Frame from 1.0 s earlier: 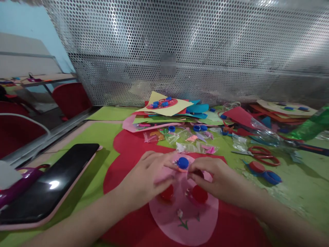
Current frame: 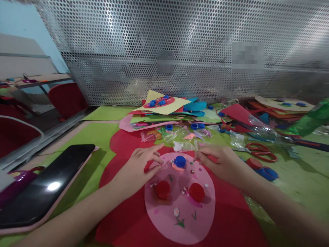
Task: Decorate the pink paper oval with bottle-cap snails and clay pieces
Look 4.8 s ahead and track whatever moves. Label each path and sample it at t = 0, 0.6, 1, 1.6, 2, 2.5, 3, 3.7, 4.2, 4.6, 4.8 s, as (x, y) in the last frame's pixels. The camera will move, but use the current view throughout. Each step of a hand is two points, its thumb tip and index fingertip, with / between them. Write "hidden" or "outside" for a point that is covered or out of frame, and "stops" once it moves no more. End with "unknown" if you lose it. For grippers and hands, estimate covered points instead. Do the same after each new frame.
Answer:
left hand: (158, 164)/(163, 155) (154, 167)/(171, 160) (151, 170)/(172, 159) (151, 168)/(171, 162) (151, 171)/(171, 164) (153, 170)/(170, 162) (153, 172)/(174, 162) (149, 170)/(171, 160) (152, 173)/(173, 162) (150, 166)/(169, 154) (149, 167)/(167, 155)
right hand: (198, 154)/(201, 165) (199, 158)/(203, 168) (199, 158)/(202, 168) (199, 158)/(199, 167) (198, 158)/(201, 168) (198, 158)/(203, 169) (198, 158)/(204, 169) (197, 158)/(209, 169) (196, 156)/(195, 158) (194, 151)/(189, 138) (196, 150)/(192, 137)

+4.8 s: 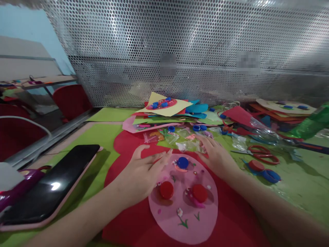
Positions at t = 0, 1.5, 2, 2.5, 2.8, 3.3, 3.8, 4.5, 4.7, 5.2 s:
clear plastic bag of orange clay: (153, 137) (153, 137) (152, 138) (151, 142) (146, 145) (149, 152) (183, 169) (187, 175) stops
clear plastic bag of white clay: (188, 145) (197, 140) stops
left hand: (153, 167)/(170, 156) (135, 147)/(143, 133) (136, 145)/(145, 139) (141, 146)/(144, 154) (147, 150)/(148, 150) (153, 150)/(155, 147) (181, 193)/(188, 190) (175, 194)/(186, 180) (171, 195)/(183, 183) (173, 195)/(187, 181)
right hand: (199, 151)/(194, 139) (208, 140)/(209, 145) (207, 145)/(202, 138) (208, 144)/(204, 136) (204, 148)/(199, 145) (199, 151)/(197, 155) (186, 197)/(189, 203) (189, 191)/(183, 205) (191, 192)/(186, 207) (186, 197)/(187, 209)

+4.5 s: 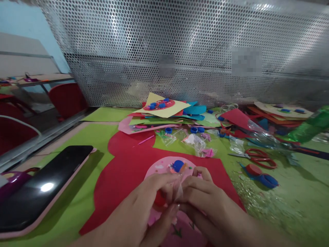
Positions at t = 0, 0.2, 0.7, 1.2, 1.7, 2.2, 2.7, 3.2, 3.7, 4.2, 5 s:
clear plastic bag of orange clay: (181, 182) (182, 183) (183, 181) (185, 185) (182, 184) (183, 183) (183, 187) (172, 178) (176, 171) (179, 170) (176, 177)
left hand: (167, 201)/(180, 187) (164, 203)/(177, 190) (166, 203)/(181, 188) (161, 202)/(173, 186) (162, 204)/(168, 209) (163, 204)/(167, 211) (157, 188)/(156, 202) (155, 177)/(154, 185) (159, 171)/(151, 165) (162, 176)/(169, 182) (169, 189)/(172, 196)
right hand: (183, 199)/(177, 214) (185, 199)/(180, 216) (180, 204)/(181, 218) (184, 207)/(182, 217) (186, 202)/(183, 219) (186, 201)/(183, 218) (182, 205)/(186, 219) (198, 176)/(192, 168) (184, 177)/(182, 158) (191, 166)/(188, 162) (180, 193)/(179, 166)

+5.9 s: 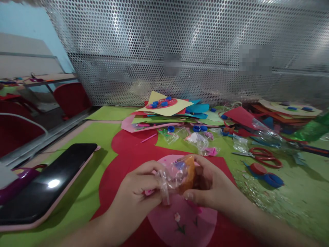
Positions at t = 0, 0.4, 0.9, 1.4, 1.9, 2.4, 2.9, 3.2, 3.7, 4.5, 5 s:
clear plastic bag of orange clay: (178, 178) (180, 185) (183, 184) (191, 162) (194, 156) (194, 154) (183, 180) (181, 184) (183, 187) (185, 189) (186, 188)
left hand: (167, 187)/(173, 202) (166, 193)/(178, 198) (169, 193)/(178, 204) (164, 171)/(168, 170) (169, 184)/(173, 180) (167, 179)/(174, 180) (166, 185)/(173, 195) (165, 189)/(174, 203) (161, 196)/(174, 206) (168, 194)/(181, 201) (168, 197)/(175, 206)
right hand: (183, 199)/(181, 166) (181, 212)/(178, 172) (183, 202)/(184, 179) (191, 171)/(199, 170) (193, 165)/(202, 165) (192, 160)/(202, 161) (184, 194)/(182, 168) (183, 203)/(182, 175) (185, 220)/(183, 185) (183, 208)/(182, 180) (185, 211)/(184, 183)

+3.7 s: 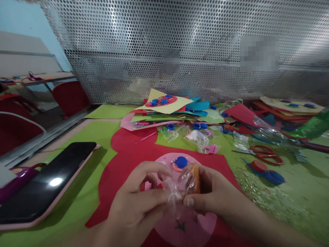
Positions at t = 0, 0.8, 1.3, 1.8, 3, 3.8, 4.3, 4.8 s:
clear plastic bag of orange clay: (183, 185) (185, 188) (186, 186) (187, 191) (199, 152) (186, 185) (187, 189) (187, 191)
left hand: (160, 194)/(174, 205) (168, 192)/(181, 199) (168, 195)/(175, 204) (163, 197)/(175, 201) (169, 184)/(175, 188) (171, 189)/(179, 194) (164, 193)/(177, 201) (163, 198)/(173, 204)
right hand: (184, 218)/(183, 183) (183, 207)/(182, 178) (185, 210)/(184, 181) (185, 201)/(187, 180) (193, 152)/(199, 153) (183, 197)/(185, 178) (181, 204)/(186, 183) (182, 212)/(184, 184)

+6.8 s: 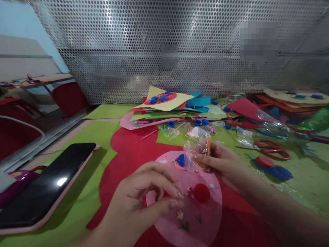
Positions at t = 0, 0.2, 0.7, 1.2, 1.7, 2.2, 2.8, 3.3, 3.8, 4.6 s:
clear plastic bag of orange clay: (198, 154) (199, 155) (194, 178) (192, 179) (192, 178) (192, 179) (193, 176) (193, 167) (191, 174) (188, 194)
left hand: (177, 200)/(177, 200) (176, 197)/(177, 198) (171, 192)/(183, 190) (171, 192)/(179, 172) (173, 196)/(173, 163) (167, 189)/(177, 181) (166, 186)/(173, 182) (172, 189)/(168, 173) (177, 191)/(177, 198) (176, 199)/(181, 204)
right hand: (193, 154)/(200, 155) (191, 156)/(199, 156) (189, 181)/(193, 171) (188, 194)/(192, 176) (187, 190)/(191, 173) (188, 187)/(192, 173) (189, 180)/(193, 170) (189, 170)/(196, 164) (190, 180)/(192, 167) (190, 189)/(197, 203)

